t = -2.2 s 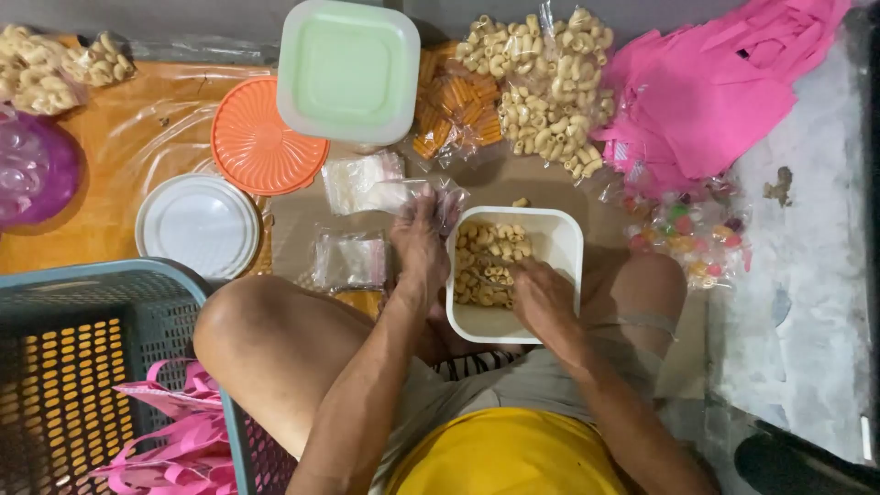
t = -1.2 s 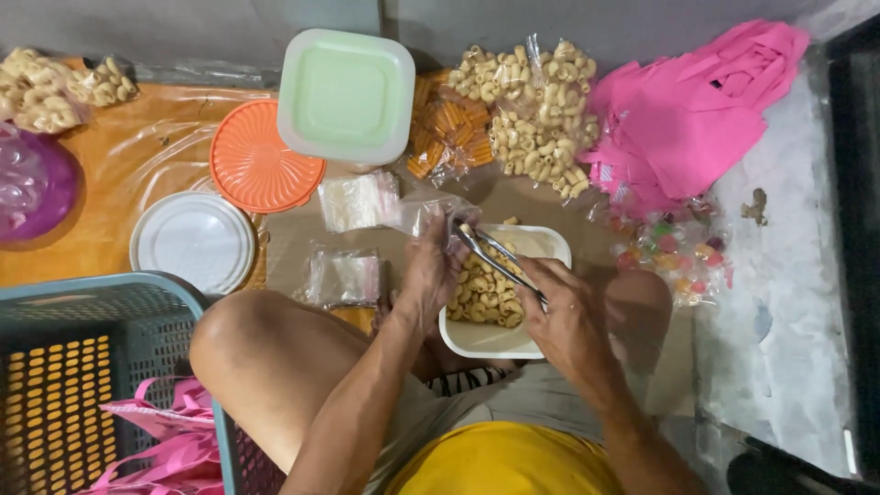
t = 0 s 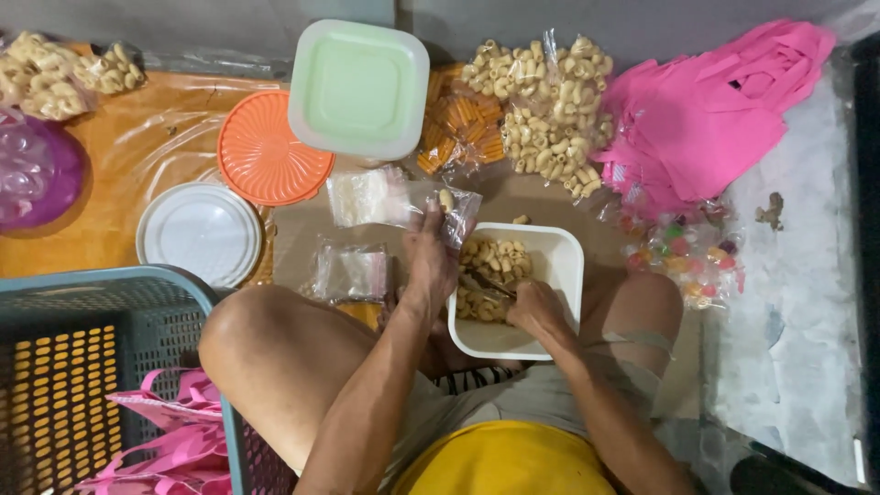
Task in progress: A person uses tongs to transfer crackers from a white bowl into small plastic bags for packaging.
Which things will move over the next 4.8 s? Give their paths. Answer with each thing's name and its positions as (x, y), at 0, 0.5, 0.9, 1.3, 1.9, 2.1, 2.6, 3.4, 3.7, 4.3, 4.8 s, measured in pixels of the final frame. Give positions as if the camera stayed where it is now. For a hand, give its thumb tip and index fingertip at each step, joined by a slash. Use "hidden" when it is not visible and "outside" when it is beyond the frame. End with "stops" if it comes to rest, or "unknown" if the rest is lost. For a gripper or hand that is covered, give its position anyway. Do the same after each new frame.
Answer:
metal tongs: (491, 283) (547, 278) (523, 266) (527, 267) (505, 277) (505, 280) (540, 281) (545, 278) (526, 280) (511, 282) (532, 289)
small clear plastic bag: (440, 208) (456, 213) (459, 218) (469, 224) (470, 238) (464, 230) (448, 221) (452, 222) (464, 229) (465, 229) (447, 220)
left hand: (434, 198)/(437, 196) (456, 200)/(455, 207) (465, 210)/(471, 213) (474, 232)/(466, 205) (436, 209)/(470, 207) (419, 204)/(460, 196) (417, 200)/(429, 193) (413, 198)/(438, 193) (427, 199)/(440, 200) (425, 196)/(466, 191) (415, 195)/(423, 191)
right hand: (510, 308)/(516, 303) (574, 311)/(570, 286) (531, 294)/(533, 265) (540, 304)/(547, 271) (516, 308)/(526, 271) (521, 318)/(534, 280) (558, 320)/(568, 282) (567, 310)/(563, 280) (554, 320)/(550, 284) (526, 314)/(529, 274) (550, 319)/(551, 289)

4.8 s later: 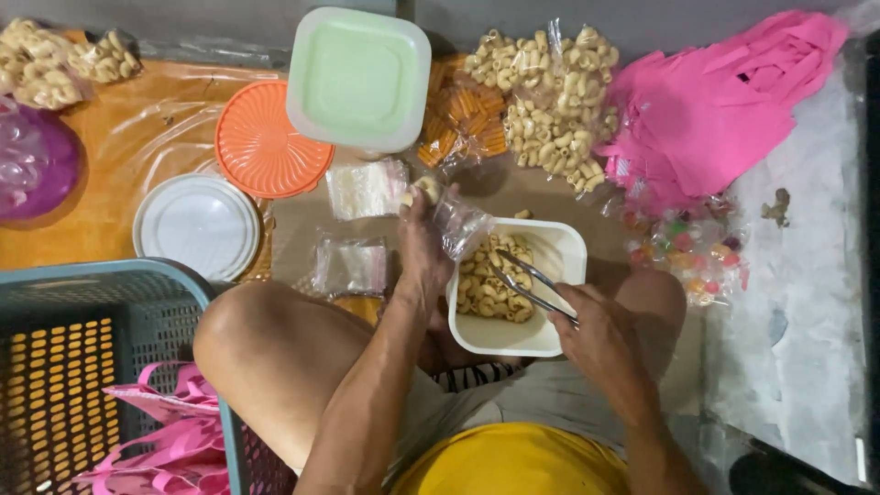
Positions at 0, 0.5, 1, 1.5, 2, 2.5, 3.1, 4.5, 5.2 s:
metal tongs: (533, 285) (494, 287) (567, 276) (527, 279) (512, 270) (521, 263) (506, 307) (551, 326) (521, 308)
small clear plastic bag: (448, 213) (458, 213) (452, 213) (456, 215) (466, 222) (465, 220) (452, 257) (444, 261) (447, 251)
left hand: (416, 188)/(424, 184) (412, 183)/(419, 178) (404, 192)/(436, 184) (404, 192)/(454, 179) (455, 199)/(477, 196) (452, 197)/(471, 190) (423, 237)/(455, 218) (421, 241)/(446, 232) (440, 241)/(449, 233)
right hand: (551, 315)/(553, 285) (515, 309)/(510, 305) (598, 322)/(600, 289) (550, 322)/(554, 287) (523, 299)/(525, 273) (535, 296)/(534, 265) (518, 339)/(514, 309) (578, 363)/(579, 324) (534, 336)/(534, 299)

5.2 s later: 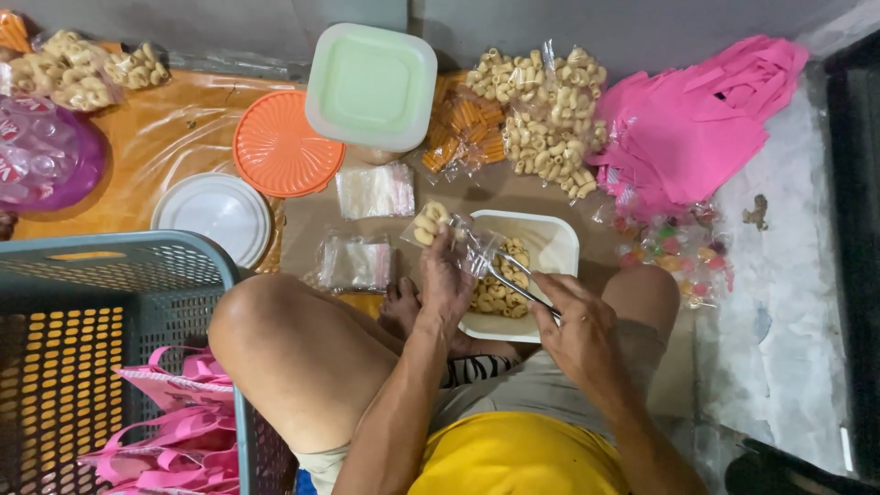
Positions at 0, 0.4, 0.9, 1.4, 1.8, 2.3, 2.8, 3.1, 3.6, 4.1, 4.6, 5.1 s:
metal tongs: (517, 281) (513, 276) (532, 273) (501, 285) (559, 280) (543, 283) (535, 273) (536, 265) (533, 263) (504, 271) (493, 269) (560, 268)
small clear plastic bag: (450, 235) (455, 236) (437, 234) (440, 230) (450, 229) (458, 232) (452, 228) (455, 229) (446, 228) (437, 222) (438, 221) (458, 224)
left hand: (443, 225)/(452, 220) (447, 225)/(458, 224) (424, 225)/(428, 219) (424, 221)/(425, 216) (440, 220)/(440, 213) (456, 218)/(450, 202) (455, 225)/(449, 217) (459, 222)/(453, 214) (451, 226)/(439, 213) (433, 215)/(420, 205) (433, 215)/(422, 200) (463, 226)/(452, 206)
right hand: (529, 306)/(529, 273) (518, 298)/(515, 272) (548, 306)/(553, 275) (522, 301)/(520, 296) (583, 300)/(580, 281) (575, 304)/(569, 286) (562, 302)/(560, 280) (547, 290)/(550, 267) (543, 295)/(549, 268) (530, 299)/(523, 280) (522, 304)/(515, 279) (594, 293)/(586, 257)

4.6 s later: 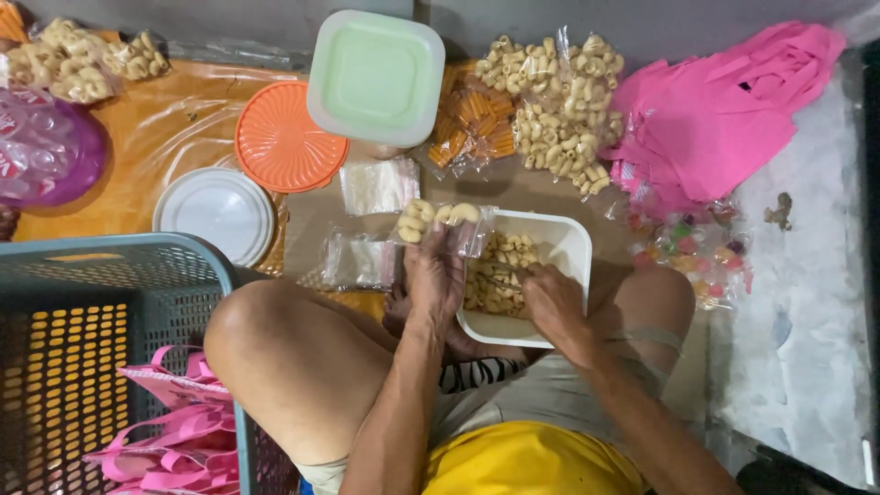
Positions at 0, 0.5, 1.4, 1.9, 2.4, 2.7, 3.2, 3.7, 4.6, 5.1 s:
metal tongs: (500, 269) (572, 277) (557, 266) (574, 261) (541, 273) (529, 268) (519, 286) (493, 277) (528, 272) (533, 283)
small clear plastic bag: (444, 224) (465, 227) (470, 225) (462, 224) (459, 221) (453, 226) (443, 223) (448, 216) stops
left hand: (439, 219)/(427, 202) (470, 230)/(459, 209) (508, 243)/(472, 199) (488, 238)/(461, 208) (458, 217)/(469, 213) (443, 219)/(458, 225) (439, 215)/(443, 212) (450, 220)/(447, 213) (454, 235)/(452, 223) (472, 224)/(448, 201)
right hand: (530, 306)/(523, 280) (608, 305)/(601, 265) (593, 285)/(580, 258) (606, 287)/(599, 254) (565, 299)/(558, 270) (550, 292)/(542, 263) (537, 307)/(533, 284) (505, 292)/(518, 301) (563, 309)/(565, 290) (560, 318)/(563, 290)

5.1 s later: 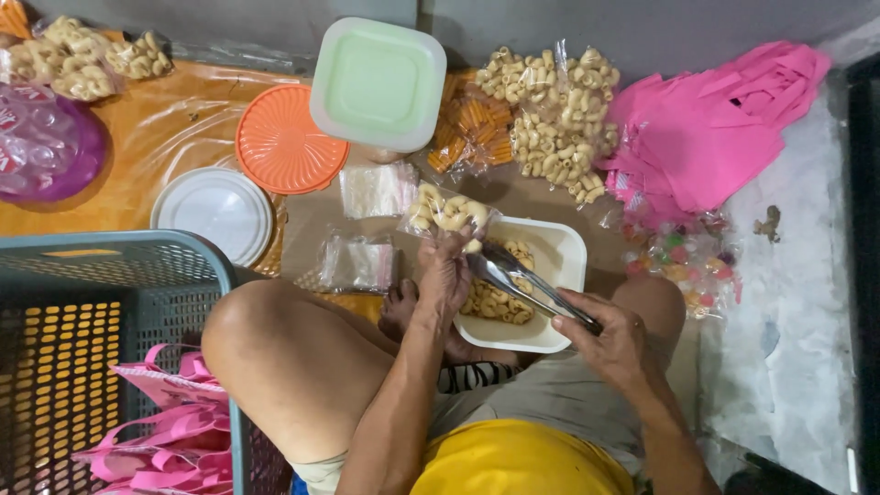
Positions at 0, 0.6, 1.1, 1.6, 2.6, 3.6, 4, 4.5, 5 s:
metal tongs: (532, 286) (531, 288) (549, 291) (549, 284) (547, 272) (535, 276) (558, 275) (549, 266) (563, 266)
small clear plastic bag: (448, 217) (460, 220) (463, 221) (462, 219) (459, 218) (467, 212) (457, 212) (462, 213) (476, 217)
left hand: (474, 227)/(450, 203) (472, 235)/(464, 215) (482, 240)/(469, 214) (486, 242)/(460, 223) (476, 226)/(462, 215) (483, 229)/(478, 219) (470, 231)/(472, 216) (485, 227)/(474, 215) (482, 231)/(470, 214)
right hand: (558, 320)/(561, 293) (558, 321)/(555, 291) (575, 325)/(573, 292) (578, 320)/(577, 282) (571, 307)/(572, 275) (548, 307)/(549, 280) (582, 317)/(587, 285) (571, 301)/(577, 281) (595, 306)/(599, 283)

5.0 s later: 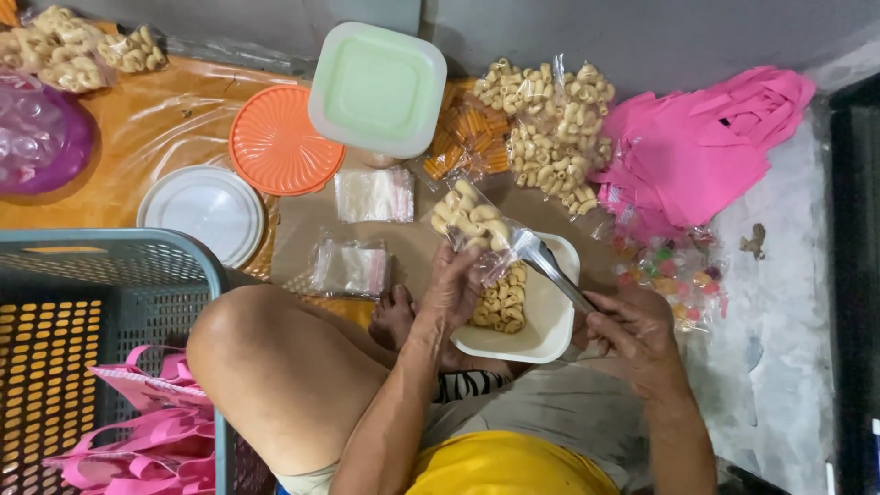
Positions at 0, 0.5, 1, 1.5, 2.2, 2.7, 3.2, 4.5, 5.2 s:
metal tongs: (558, 276) (566, 306) (557, 308) (542, 303) (533, 306) (521, 308) (516, 296) (533, 300) (539, 303)
small clear plastic bag: (474, 226) (470, 239) (475, 243) (471, 238) (475, 233) (461, 232) (461, 225) (470, 231) (480, 233)
left hand: (480, 240)/(468, 223) (455, 228)/(461, 226) (486, 239)/(477, 228) (493, 239)/(473, 230) (485, 246)/(470, 226) (465, 236)/(456, 218) (468, 235)/(459, 216) (482, 240)/(468, 226) (489, 247)/(479, 229)
right hand: (590, 317)/(594, 294) (598, 343)/(592, 317) (575, 340)/(572, 312) (566, 330)/(562, 308) (557, 335)/(558, 303) (539, 345)/(547, 309) (538, 333)/(545, 299) (557, 335)/(559, 302) (562, 338)/(564, 309)

